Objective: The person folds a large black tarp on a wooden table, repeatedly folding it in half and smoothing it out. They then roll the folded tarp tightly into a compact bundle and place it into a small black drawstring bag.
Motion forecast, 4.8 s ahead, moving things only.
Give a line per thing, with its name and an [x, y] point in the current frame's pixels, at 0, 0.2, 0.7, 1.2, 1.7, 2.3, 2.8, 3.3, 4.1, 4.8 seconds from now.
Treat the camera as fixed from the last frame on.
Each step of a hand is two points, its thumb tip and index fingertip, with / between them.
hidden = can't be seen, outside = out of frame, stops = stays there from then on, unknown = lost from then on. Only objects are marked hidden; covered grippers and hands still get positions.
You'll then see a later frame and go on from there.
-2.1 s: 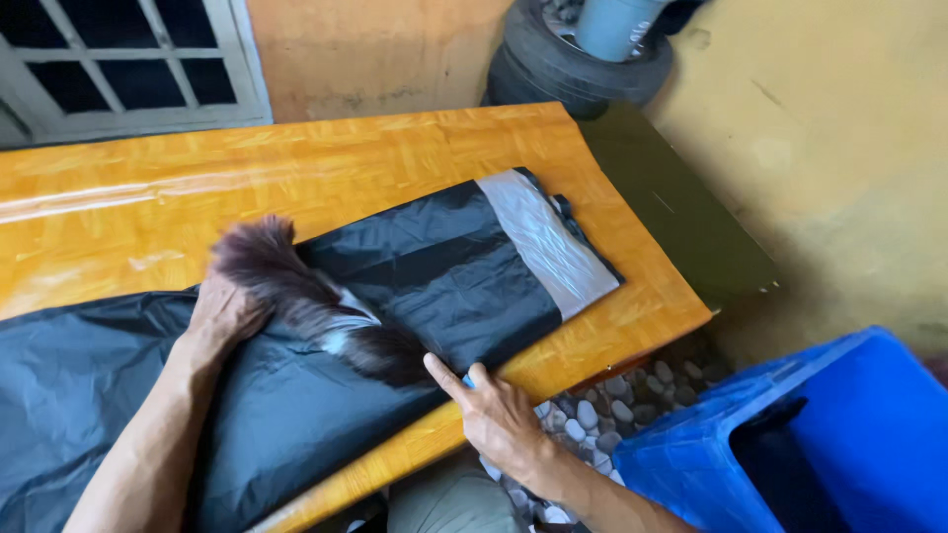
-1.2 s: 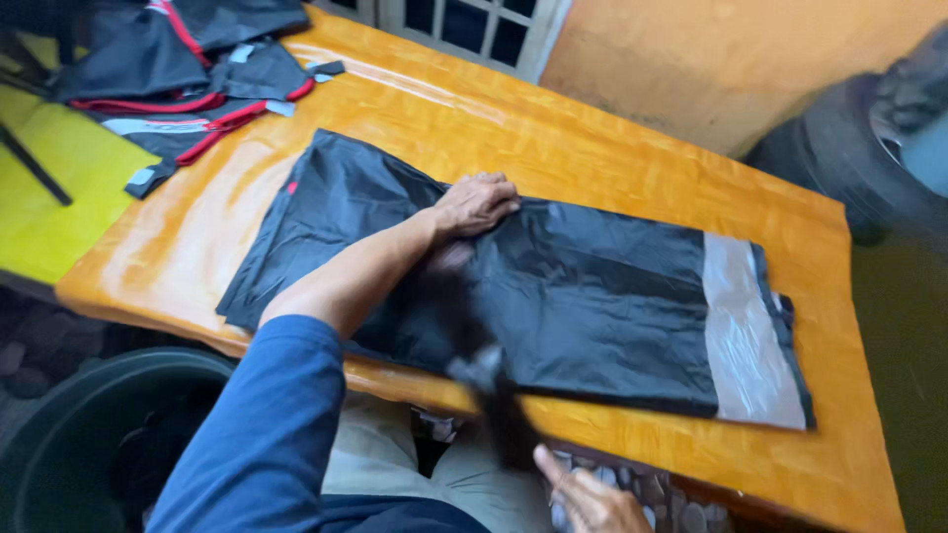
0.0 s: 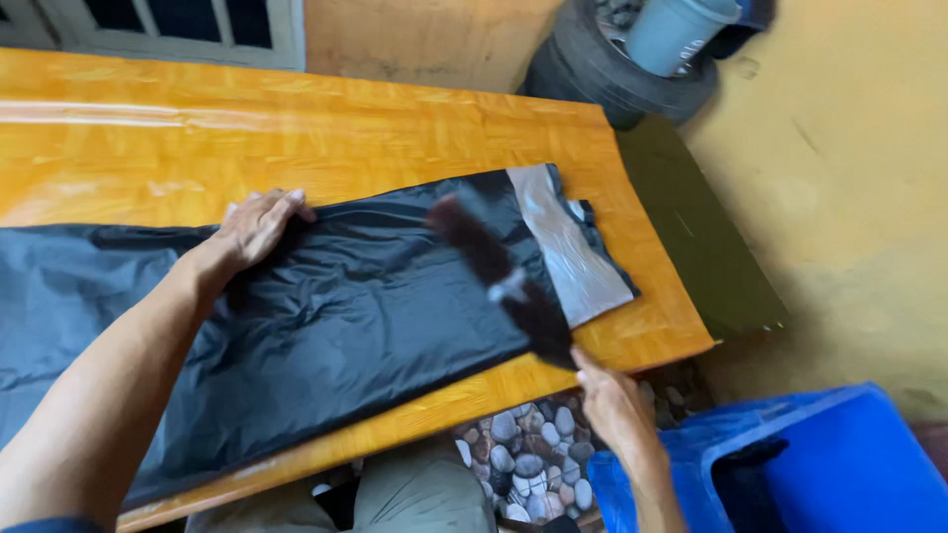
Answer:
black tarp with silver band: [259, 333] [286, 315] [314, 316] [321, 245] [324, 267] [333, 267] [333, 271] [327, 277] [313, 268] [306, 262]
feather duster with blue handle: [526, 306] [647, 277] [670, 274] stops
left hand: [304, 200]/[315, 228] [321, 230]/[314, 226] [312, 233]/[316, 212] [284, 148]/[291, 143] [311, 361]/[302, 374] [32, 390]/[29, 393] [259, 327]/[234, 270] [196, 297]/[90, 259] [333, 293]/[323, 288] [331, 292]/[333, 280]
right hand: [589, 387]/[575, 358] [663, 363]/[666, 336] [511, 245]/[514, 190] [461, 154]/[455, 140] [481, 314]/[482, 325] [500, 332]/[484, 329] [500, 340]/[481, 338] [500, 338]/[478, 329] [479, 371]/[467, 328] [367, 198]/[357, 168]

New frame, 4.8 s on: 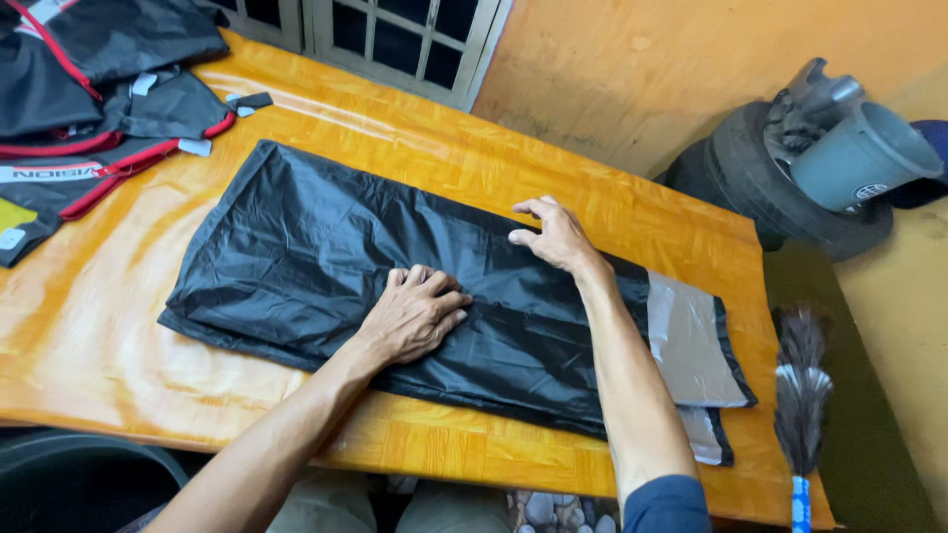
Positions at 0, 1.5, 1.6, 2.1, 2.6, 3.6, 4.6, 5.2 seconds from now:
black tarp with silver band: [452, 289] [463, 338] [471, 336] [468, 339] [460, 338] [485, 345] [436, 343] [475, 345]
left hand: [464, 323]/[466, 312] [475, 391]/[465, 371] [476, 393]/[468, 376] [332, 337]/[335, 309] [329, 349]/[321, 309] [450, 384]/[472, 356] [427, 400]/[451, 367] [442, 397]/[458, 354]
right hand: [513, 248]/[513, 219] [503, 381]/[486, 372] [506, 386]/[487, 377] [497, 390]/[486, 385] [497, 402]/[481, 387] [461, 459]/[477, 421] [728, 475]/[746, 488] [460, 344]/[474, 305]

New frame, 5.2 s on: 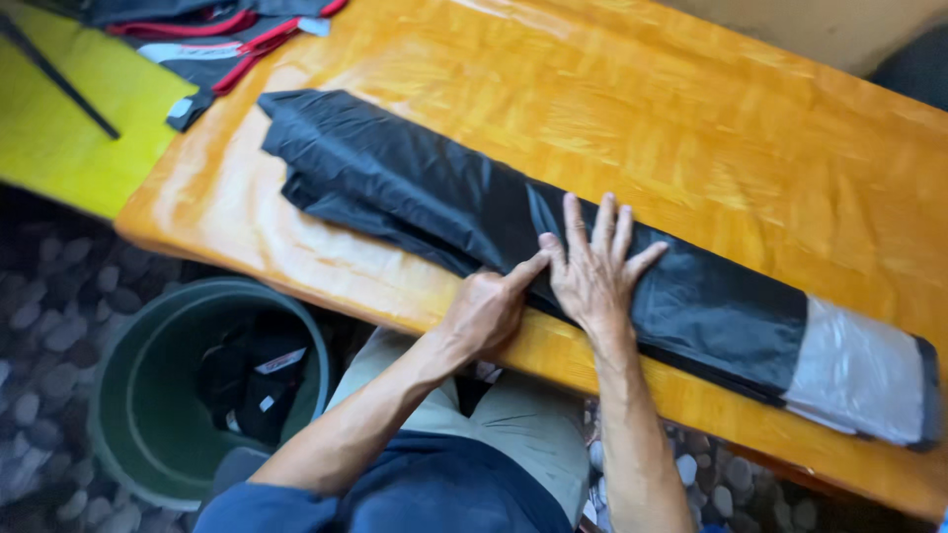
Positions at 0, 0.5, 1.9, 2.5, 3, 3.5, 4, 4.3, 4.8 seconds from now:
black tarp with silver band: [563, 252] [554, 253] [574, 258] [553, 242] [550, 242] [550, 241] [545, 243] [542, 250] [546, 250]
left hand: [521, 300]/[543, 258] [357, 226]/[362, 153] [488, 225]/[468, 165] [451, 224]/[456, 169] [453, 226]/[450, 155] [459, 243]/[465, 169] [455, 234]/[462, 173] [444, 197]/[439, 148] [437, 201]/[416, 140]
right hand: [546, 249]/[568, 209] [527, 265]/[569, 213] [515, 269]/[563, 211] [519, 270]/[569, 215] [522, 271]/[572, 214] [520, 264]/[571, 213] [443, 236]/[469, 181] [430, 248]/[467, 182] [430, 248]/[469, 183]

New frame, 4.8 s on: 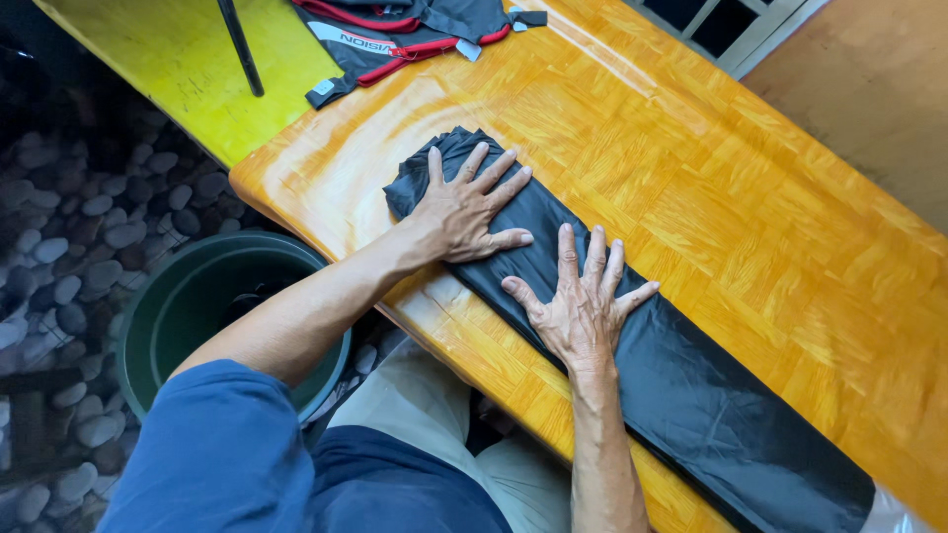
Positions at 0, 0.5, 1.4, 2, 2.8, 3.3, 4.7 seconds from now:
black tarp with silver band: [622, 333] [618, 322] [614, 321] [586, 305] [640, 357] [589, 311] [590, 320]
left hand: [531, 247]/[530, 181] [515, 227]/[504, 163] [521, 238]/[491, 145] [557, 297]/[583, 234] [559, 269]/[548, 192] [515, 237]/[504, 160] [770, 459]/[825, 407]
right hand: [510, 290]/[566, 239] [508, 289]/[568, 238] [511, 295]/[573, 238] [513, 302]/[592, 246] [737, 436]/[799, 415] [682, 393]/[751, 369] [706, 402]/[767, 375]

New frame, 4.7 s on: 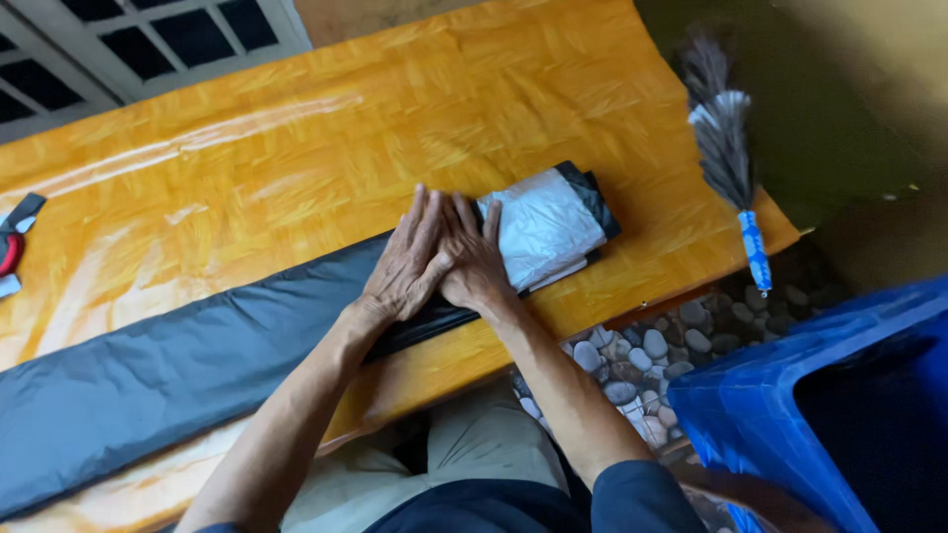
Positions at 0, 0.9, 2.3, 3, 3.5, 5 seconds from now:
black tarp with silver band: [274, 338] [271, 339] [258, 345] [228, 351] [236, 354] [202, 369]
left hand: [456, 262]/[439, 201] [482, 309]/[479, 241] [494, 282]/[488, 230] [438, 238]/[443, 200] [427, 231]/[442, 207] [379, 209]/[366, 188]
right hand: [426, 270]/[426, 215] [594, 268]/[635, 254] [524, 268]/[528, 241] [486, 299]/[459, 235] [452, 232]/[459, 206] [427, 256]/[433, 221]

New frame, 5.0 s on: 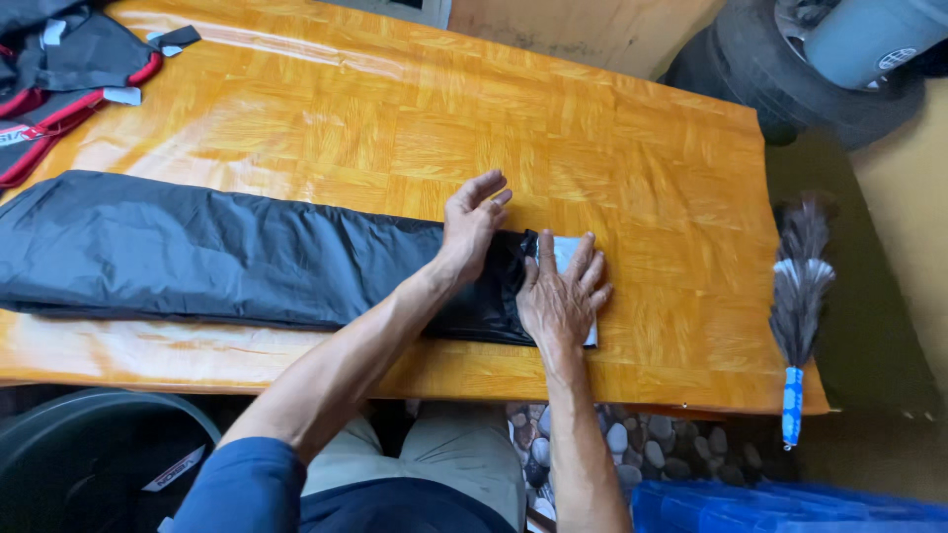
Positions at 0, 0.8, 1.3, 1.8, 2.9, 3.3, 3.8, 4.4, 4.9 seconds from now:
black tarp with silver band: [281, 264] [385, 281] [374, 278] [371, 277] [371, 283] [371, 282] [372, 284] [338, 282] [341, 284]
left hand: [510, 208]/[505, 183] [558, 345]/[569, 282] [574, 347]/[600, 304] [569, 343]/[598, 308] [572, 350]/[596, 327] [571, 351]/[601, 324] [566, 351]/[602, 339] [564, 351]/[598, 317] [557, 242]/[554, 260]
right hand: [531, 271]/[548, 243] [592, 286]/[624, 257] [608, 294]/[632, 255] [641, 290]/[636, 280] [635, 305]/[680, 307] [639, 321]/[696, 285] [642, 317]/[679, 319] [590, 340]/[615, 317] [593, 347]/[606, 308]

